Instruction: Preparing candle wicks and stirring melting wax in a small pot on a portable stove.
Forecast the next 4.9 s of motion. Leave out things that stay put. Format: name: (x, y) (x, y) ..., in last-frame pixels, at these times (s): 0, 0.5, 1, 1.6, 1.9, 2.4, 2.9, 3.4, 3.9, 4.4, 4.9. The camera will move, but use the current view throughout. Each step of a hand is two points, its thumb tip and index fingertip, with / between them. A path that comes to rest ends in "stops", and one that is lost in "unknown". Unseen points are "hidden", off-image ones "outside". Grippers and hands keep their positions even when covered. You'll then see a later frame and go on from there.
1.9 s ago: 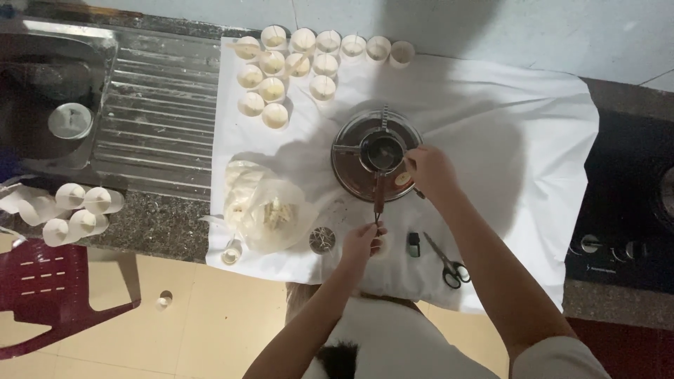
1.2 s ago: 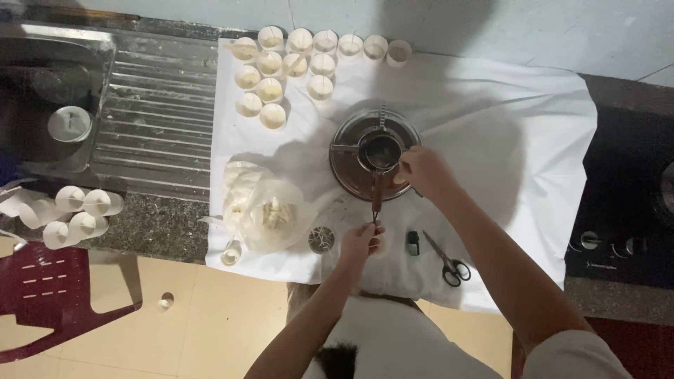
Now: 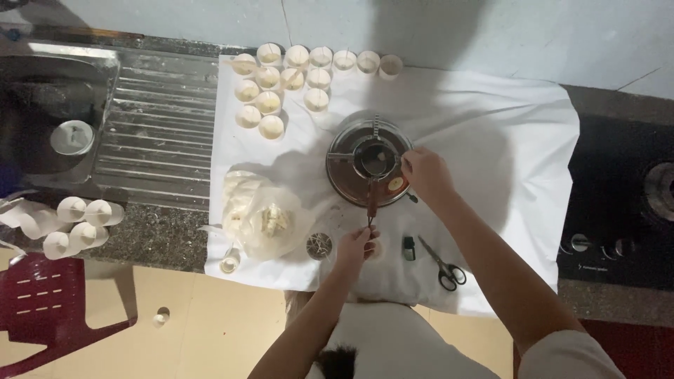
right hand: (405, 163)/(405, 160) (398, 169)/(398, 170) (390, 171)/(391, 172) (396, 164)/(395, 163) (403, 157)/(404, 157) (396, 165)/(396, 163) (396, 162)/(396, 162) (393, 167)/(394, 166) (392, 165)/(394, 165) (391, 168)/(392, 168) (401, 163)/(402, 162)

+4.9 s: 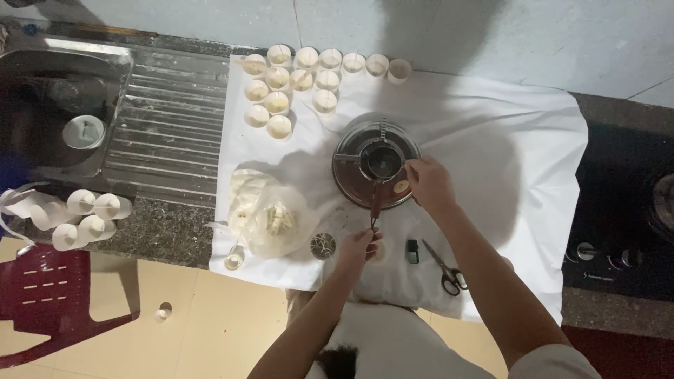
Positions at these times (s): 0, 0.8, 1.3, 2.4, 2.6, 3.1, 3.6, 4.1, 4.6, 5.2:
right hand: (407, 167)/(408, 166) (406, 174)/(407, 173) (397, 175)/(398, 183) (403, 171)/(405, 173) (399, 172)/(400, 175) (414, 179)/(416, 184) (420, 167)/(420, 177) (414, 169)/(414, 173) (419, 164)/(418, 174) (417, 165)/(416, 173)

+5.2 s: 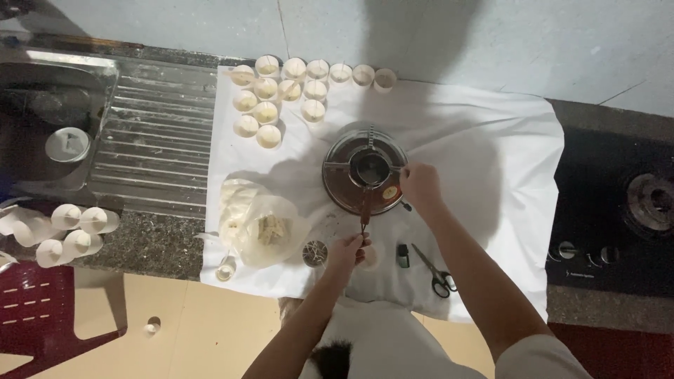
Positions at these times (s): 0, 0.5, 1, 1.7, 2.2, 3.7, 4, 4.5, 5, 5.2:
left hand: (361, 238)/(367, 236) (361, 238)/(366, 237) (361, 238)/(368, 236) (361, 239)/(367, 237) (363, 239)/(368, 236) (376, 225)/(380, 220) (378, 223)/(383, 216) (359, 234)/(363, 229) (360, 241)/(364, 237) (364, 241)/(368, 237)
right hand: (406, 171)/(405, 178) (405, 172)/(404, 182) (404, 172)/(404, 181) (398, 168)/(403, 178) (400, 168)/(404, 175) (416, 173)/(417, 182) (417, 174)/(418, 176) (406, 175)/(407, 180) (404, 173)/(406, 178) (403, 177)/(403, 186)

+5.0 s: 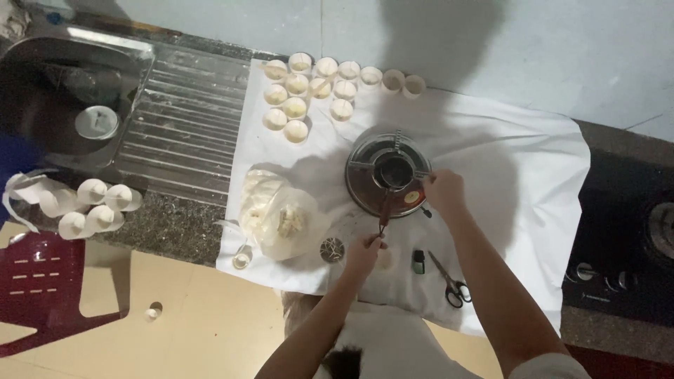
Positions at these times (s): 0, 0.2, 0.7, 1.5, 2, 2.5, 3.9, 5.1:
metal spoon: (420, 178) (419, 180) (420, 178) (422, 180) (425, 176) (425, 173) (429, 183) (466, 208)
left hand: (378, 241)/(381, 238) (382, 241)/(385, 238) (387, 241)/(390, 239) (382, 243)/(385, 240) (381, 243)/(383, 239) (382, 243)/(384, 240) (380, 244)/(381, 242) (327, 312)/(341, 304)
right hand: (427, 179)/(428, 183) (426, 182)/(425, 191) (421, 179)/(421, 188) (424, 181)/(426, 192) (424, 180)/(425, 184) (424, 179)/(425, 186) (427, 186)/(430, 196) (458, 222)/(449, 221)

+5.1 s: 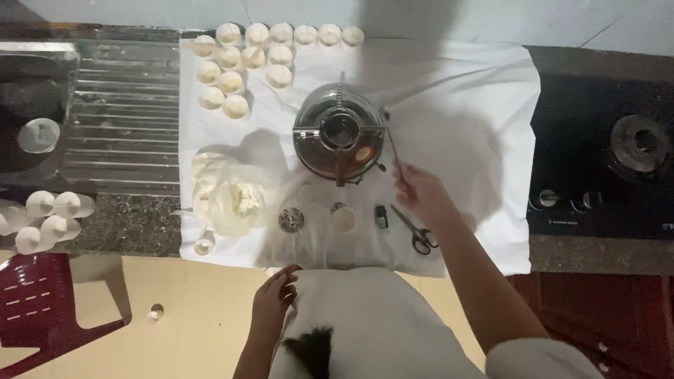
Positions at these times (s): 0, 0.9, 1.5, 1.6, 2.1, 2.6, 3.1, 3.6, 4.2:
metal spoon: (393, 146) (394, 214) (391, 209) stops
small dark bottle with green label: (381, 220) (381, 220) (383, 225) (376, 239) (371, 252) (351, 258) (343, 240) (354, 242) (383, 176)
small black bottle cap: (380, 210) (380, 210) (385, 220) (384, 237) (378, 246) (366, 253) (377, 219) stops
left hand: (283, 276)/(297, 267) (291, 286)/(302, 278) (316, 265)/(321, 256) (344, 264)/(343, 247) (363, 252)/(357, 271) (355, 247)/(349, 268) (343, 244)/(346, 243) (357, 248)/(353, 236) (309, 266)/(306, 255)
right hand: (401, 166)/(394, 167) (393, 232)/(399, 234) (371, 230)/(384, 231) (366, 242)/(369, 240) (371, 249)/(367, 247) (371, 256)/(364, 243) (375, 222)/(383, 222) (368, 226)/(369, 228) (389, 171)/(388, 182)

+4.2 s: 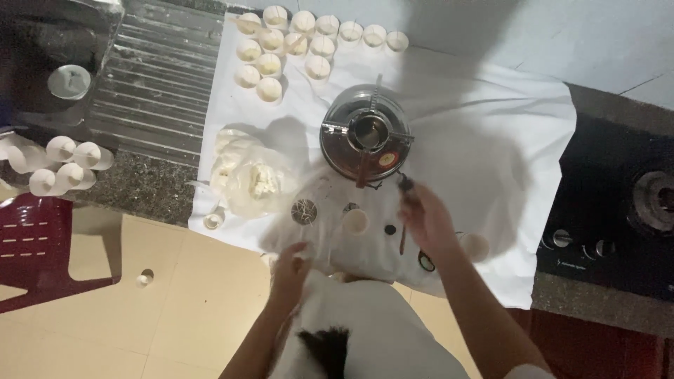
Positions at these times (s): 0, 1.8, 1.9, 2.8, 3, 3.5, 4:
small dark bottle with green label: (406, 186) (383, 125) (389, 121) (358, 238) (355, 238) (356, 236) (364, 246)
small black bottle cap: (390, 230) (390, 230) (390, 230) (390, 230) (387, 227) (369, 234) (370, 244)
right hand: (413, 182)/(410, 193) (378, 120)/(388, 119) (383, 116)/(391, 116) (376, 227)/(364, 253) (385, 232)/(391, 220) (370, 237)/(372, 223) (363, 228)/(372, 230)

